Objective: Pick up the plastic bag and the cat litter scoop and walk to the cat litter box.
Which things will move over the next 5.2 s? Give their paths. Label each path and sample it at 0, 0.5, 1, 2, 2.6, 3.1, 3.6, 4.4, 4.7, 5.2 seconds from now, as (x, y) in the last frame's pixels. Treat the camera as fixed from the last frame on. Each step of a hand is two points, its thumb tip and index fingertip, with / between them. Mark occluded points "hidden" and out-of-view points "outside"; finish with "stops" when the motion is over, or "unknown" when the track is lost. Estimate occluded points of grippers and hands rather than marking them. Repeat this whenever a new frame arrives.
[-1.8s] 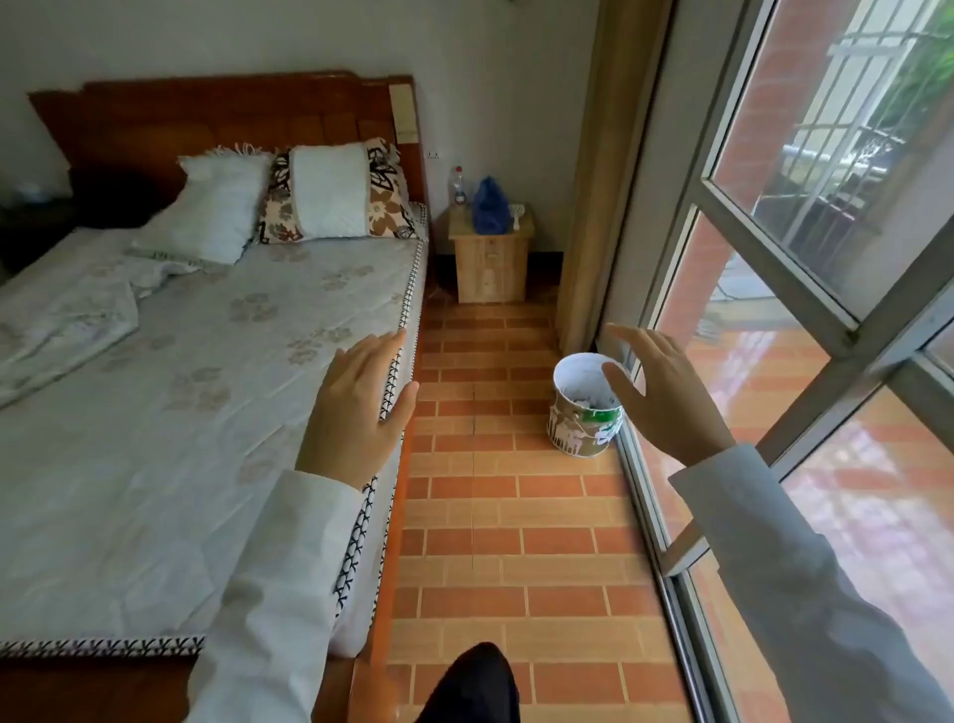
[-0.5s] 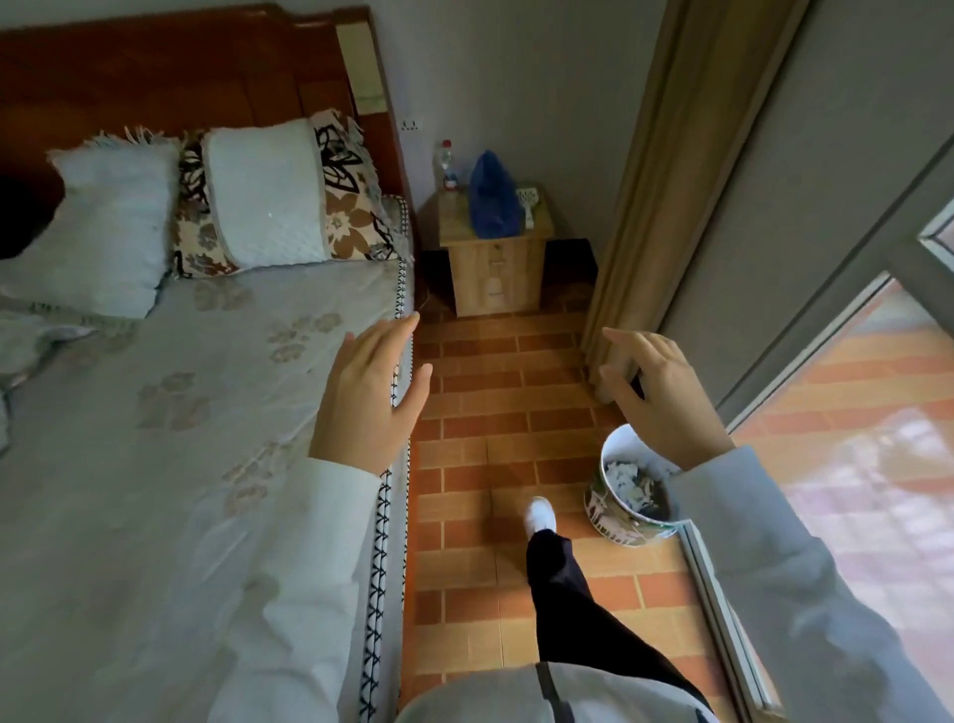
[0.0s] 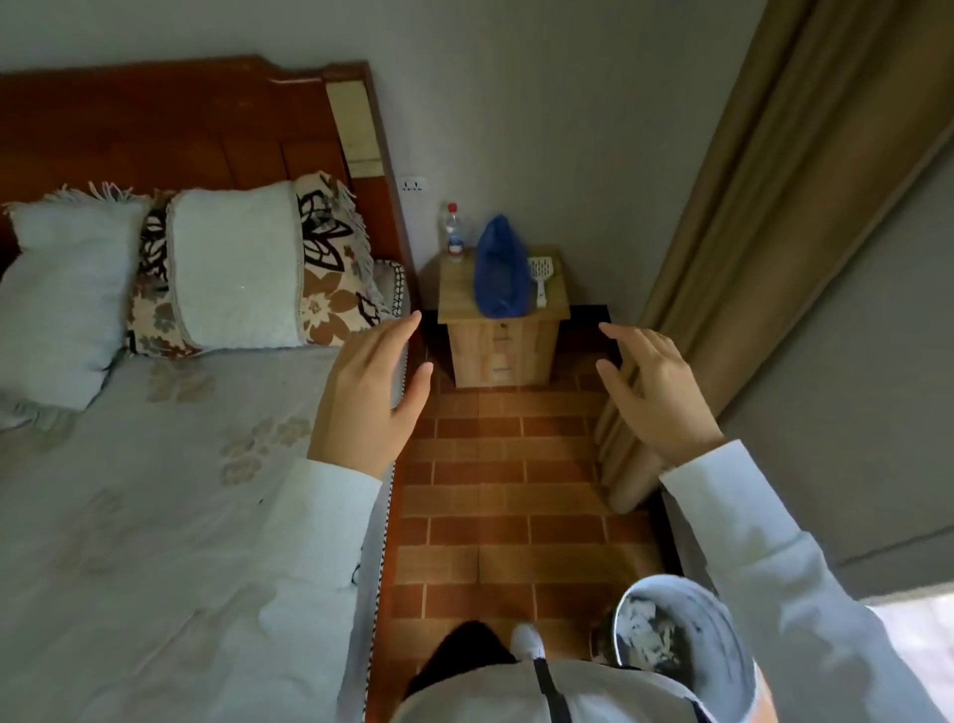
blue plastic bag: (501, 270) (501, 270) (501, 270) (501, 270) (499, 271) (498, 263) (472, 224) (446, 217) (455, 245) (444, 374)
white slotted litter scoop: (541, 276) (541, 276) (541, 276) (541, 276) (538, 274) (540, 267) (517, 221) (454, 201) (420, 239) (358, 399)
left hand: (427, 361)/(415, 315) (438, 224)/(431, 203) (453, 144)/(450, 128) (480, 231)/(471, 234) (495, 292)/(484, 309) (483, 283)/(481, 287) (458, 225)/(459, 221) (429, 225)/(434, 228) (439, 264)/(443, 277) (461, 443)/(465, 442)
right hand: (603, 360)/(605, 322) (552, 232)/(553, 217) (538, 158)/(541, 150) (549, 209)/(551, 208) (533, 279)/(541, 279) (536, 268)/(539, 269) (521, 218)/(521, 224) (476, 198)/(480, 199) (451, 230)/(453, 235) (395, 375)/(399, 378)

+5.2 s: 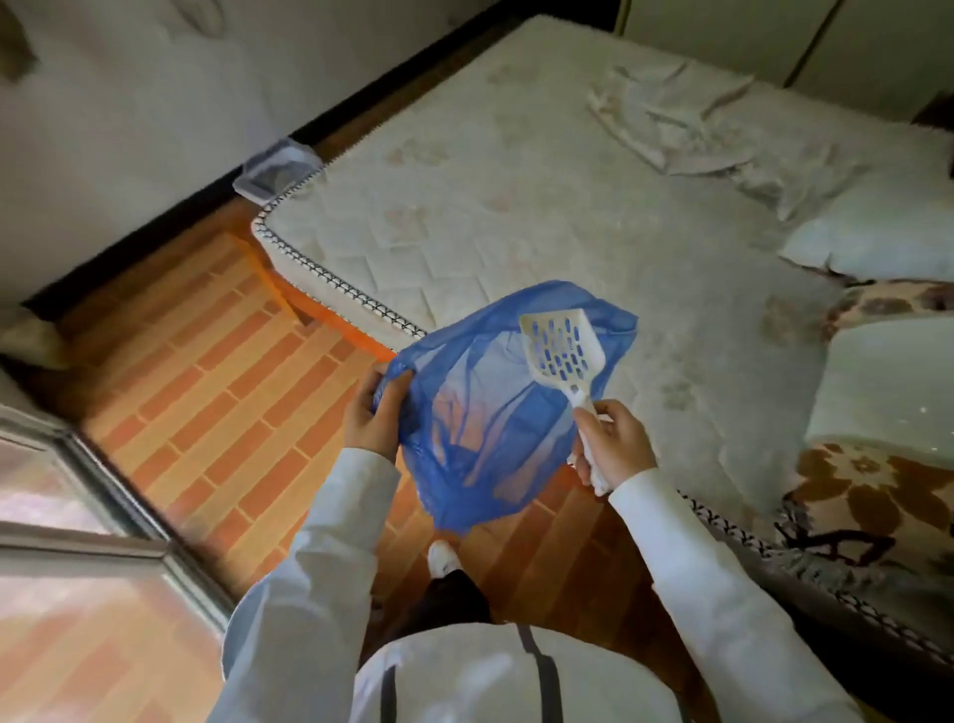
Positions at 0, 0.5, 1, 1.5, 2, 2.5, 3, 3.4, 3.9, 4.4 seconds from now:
blue plastic bag: (492, 402) (217, 252) (78, 133) outside outside outside outside outside outside outside
white slotted litter scoop: (569, 370) (333, 242) (182, 136) (105, 86) (40, 30) outside outside outside outside outside
left hand: (409, 376)/(411, 386) (157, 251)/(162, 262) (15, 134)/(28, 158) outside outside outside outside outside outside outside
right hand: (577, 411)/(577, 421) (342, 266)/(349, 275) (202, 152)/(210, 160) (119, 96)/(127, 105) (48, 42)/(46, 40) (50, 8)/(54, 12) outside outside outside outside

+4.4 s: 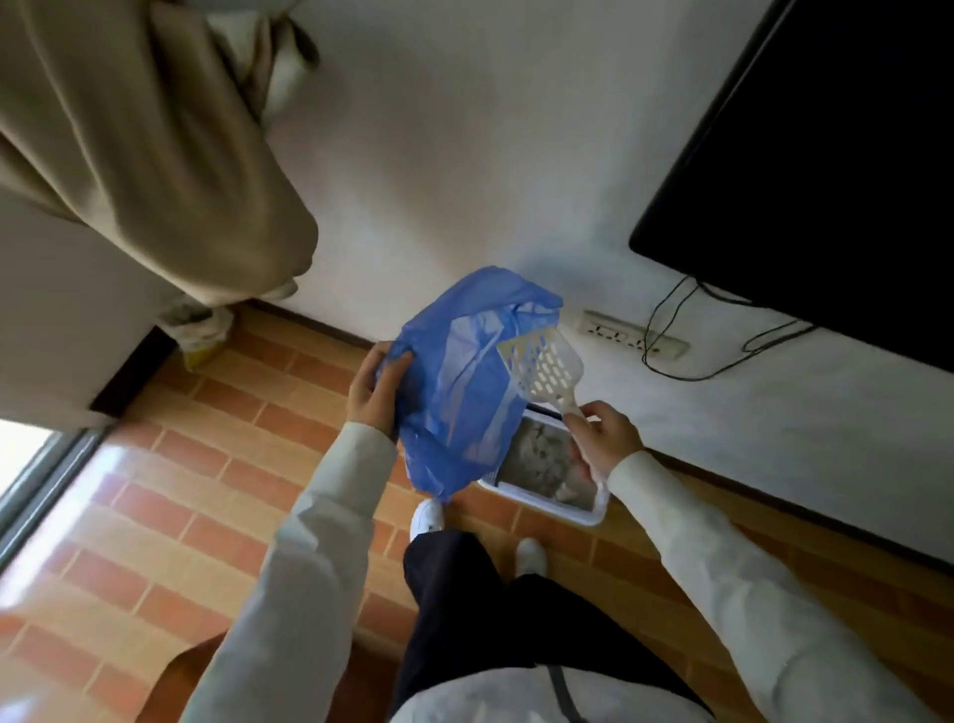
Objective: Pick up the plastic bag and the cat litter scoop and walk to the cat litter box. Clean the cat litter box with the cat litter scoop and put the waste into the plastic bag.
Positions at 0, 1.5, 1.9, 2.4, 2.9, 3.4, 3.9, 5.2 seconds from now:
blue plastic bag: (465, 380) (441, 436) (445, 440) (454, 455) stops
white slotted litter scoop: (549, 379) (456, 429) (463, 440) (495, 448) (538, 458) (557, 480) (543, 458) (530, 450)
left hand: (410, 353)/(412, 354) (406, 455)/(404, 451) (420, 467)/(401, 467) (447, 462)/(448, 450) (463, 464)/(459, 451) (477, 459)/(471, 450) stops
right hand: (566, 413)/(571, 427) (466, 437)/(468, 440) (474, 450)/(476, 451) (506, 462)/(506, 464) (545, 469)/(546, 474) (565, 487)/(567, 494) (547, 467)/(548, 472) (540, 463)/(539, 466)

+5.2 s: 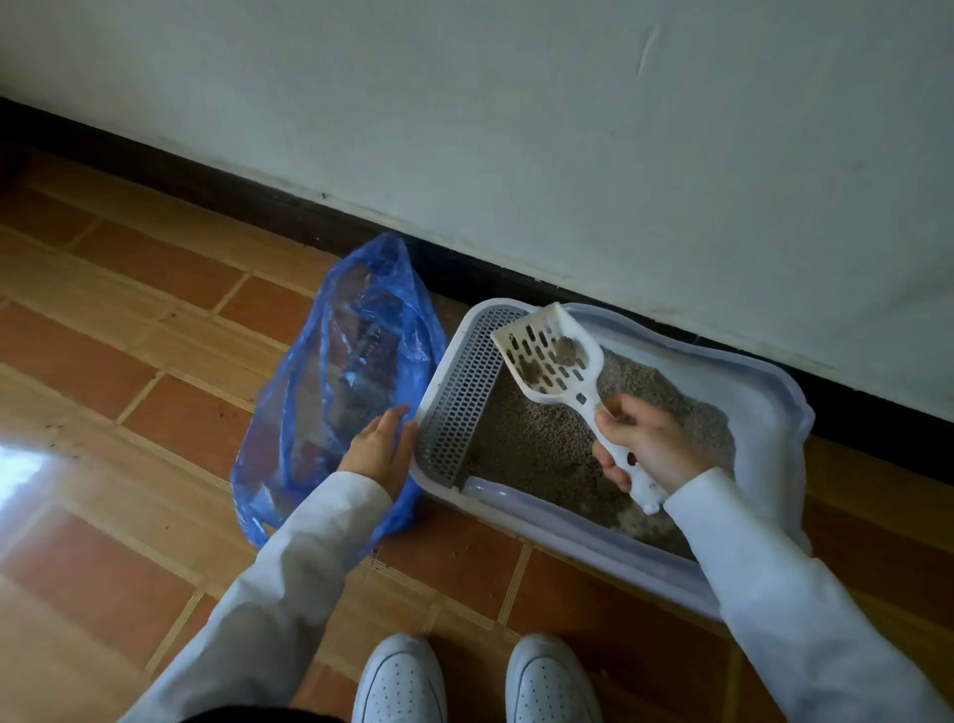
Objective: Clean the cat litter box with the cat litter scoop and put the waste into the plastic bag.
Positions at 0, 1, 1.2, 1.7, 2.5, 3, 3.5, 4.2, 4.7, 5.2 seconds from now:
white slotted litter scoop: (563, 376) (370, 350) (386, 344) (599, 399) (615, 498) (610, 459) (630, 408) (608, 383) (406, 357) (351, 368)
left hand: (412, 424)/(407, 407) (292, 451)/(299, 425) (312, 450)/(320, 422) (431, 419)/(433, 392) (477, 430)/(475, 411) (461, 429)/(462, 401) (452, 432)/(459, 397) (439, 430)/(446, 401) (344, 458)/(345, 429) (328, 476)/(334, 453)
right hand: (594, 417)/(589, 423) (416, 370)/(407, 346) (428, 366)/(423, 344) (631, 422)/(629, 444) (640, 496)/(657, 531) (647, 487)/(641, 497) (667, 456)/(660, 465) (646, 425)/(639, 436) (439, 381)/(449, 394) (407, 382)/(387, 347)

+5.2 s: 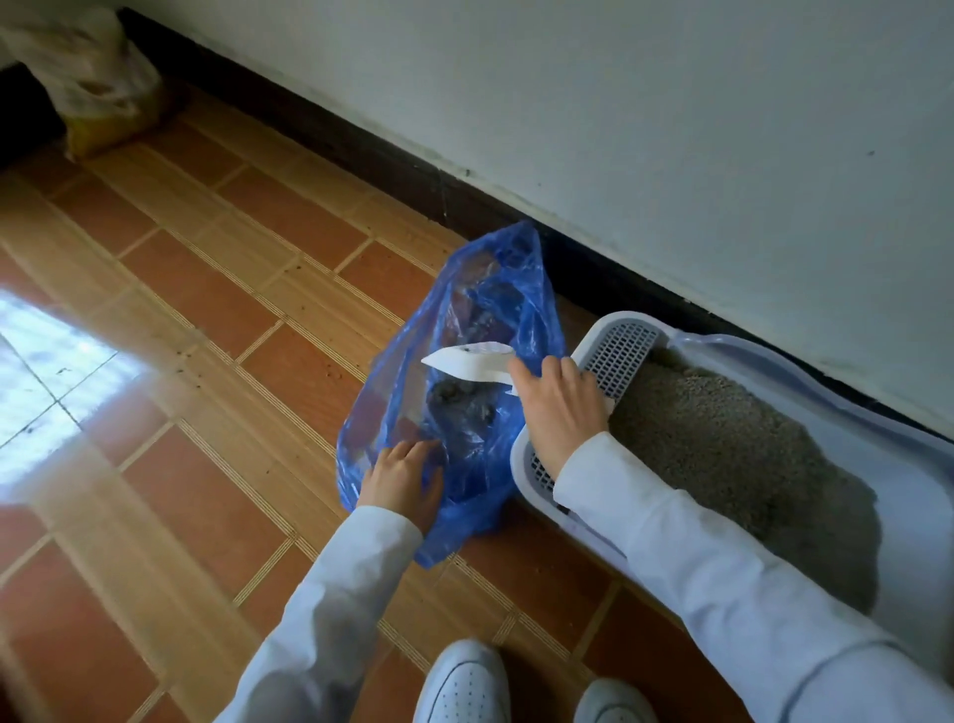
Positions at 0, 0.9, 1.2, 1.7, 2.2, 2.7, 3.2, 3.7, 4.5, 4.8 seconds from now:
blue plastic bag: (455, 391) (455, 391) (455, 391) (455, 391) (455, 391) (455, 391) (455, 391) (465, 391) (478, 384) (464, 383)
white slotted litter scoop: (480, 364) (870, 599) (833, 584) (827, 517) (844, 472) (757, 425) (526, 364) (484, 365) (734, 447) (699, 419)
left hand: (433, 465)/(440, 443) (601, 469)/(585, 431) (590, 474)/(587, 429) (593, 473)/(585, 428) (560, 488)/(580, 429) (546, 455)/(541, 424) (384, 450)/(375, 415) (384, 447)/(371, 403) (427, 434)/(419, 393) (446, 442)/(445, 397)
right hand: (535, 390)/(520, 349) (924, 636)/(912, 654) (869, 608)/(882, 654) (858, 568)/(839, 572) (878, 542)/(853, 535) (795, 489)/(777, 491) (562, 395)/(561, 397) (542, 398)/(522, 363) (760, 473)/(747, 506) (715, 432)/(705, 455)

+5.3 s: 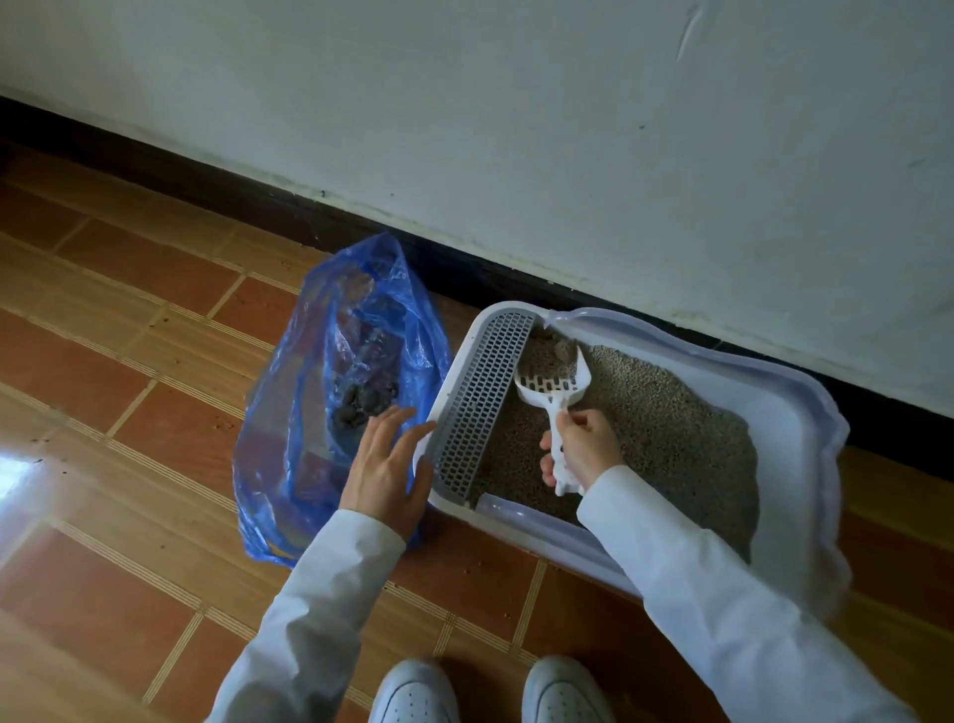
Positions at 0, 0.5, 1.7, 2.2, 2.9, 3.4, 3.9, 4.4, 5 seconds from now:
white slotted litter scoop: (555, 391) (554, 387) (602, 407) (609, 401) (371, 370) (433, 345) (700, 479) (619, 510) (544, 486)
left hand: (426, 452)/(430, 429) (430, 458)/(436, 437) (453, 463)/(460, 435) (456, 462)/(461, 435) (334, 476)/(330, 453) (372, 457)/(379, 436) (464, 441)/(468, 414) (441, 445)/(463, 415) (437, 449)/(464, 414)
right hand: (561, 415)/(557, 423) (560, 411)/(550, 420) (636, 447)/(624, 449) (643, 444)/(635, 451) (427, 397)/(413, 368) (477, 387)/(471, 370) (746, 495)/(743, 503) (661, 518)/(658, 523) (567, 497)/(563, 493)

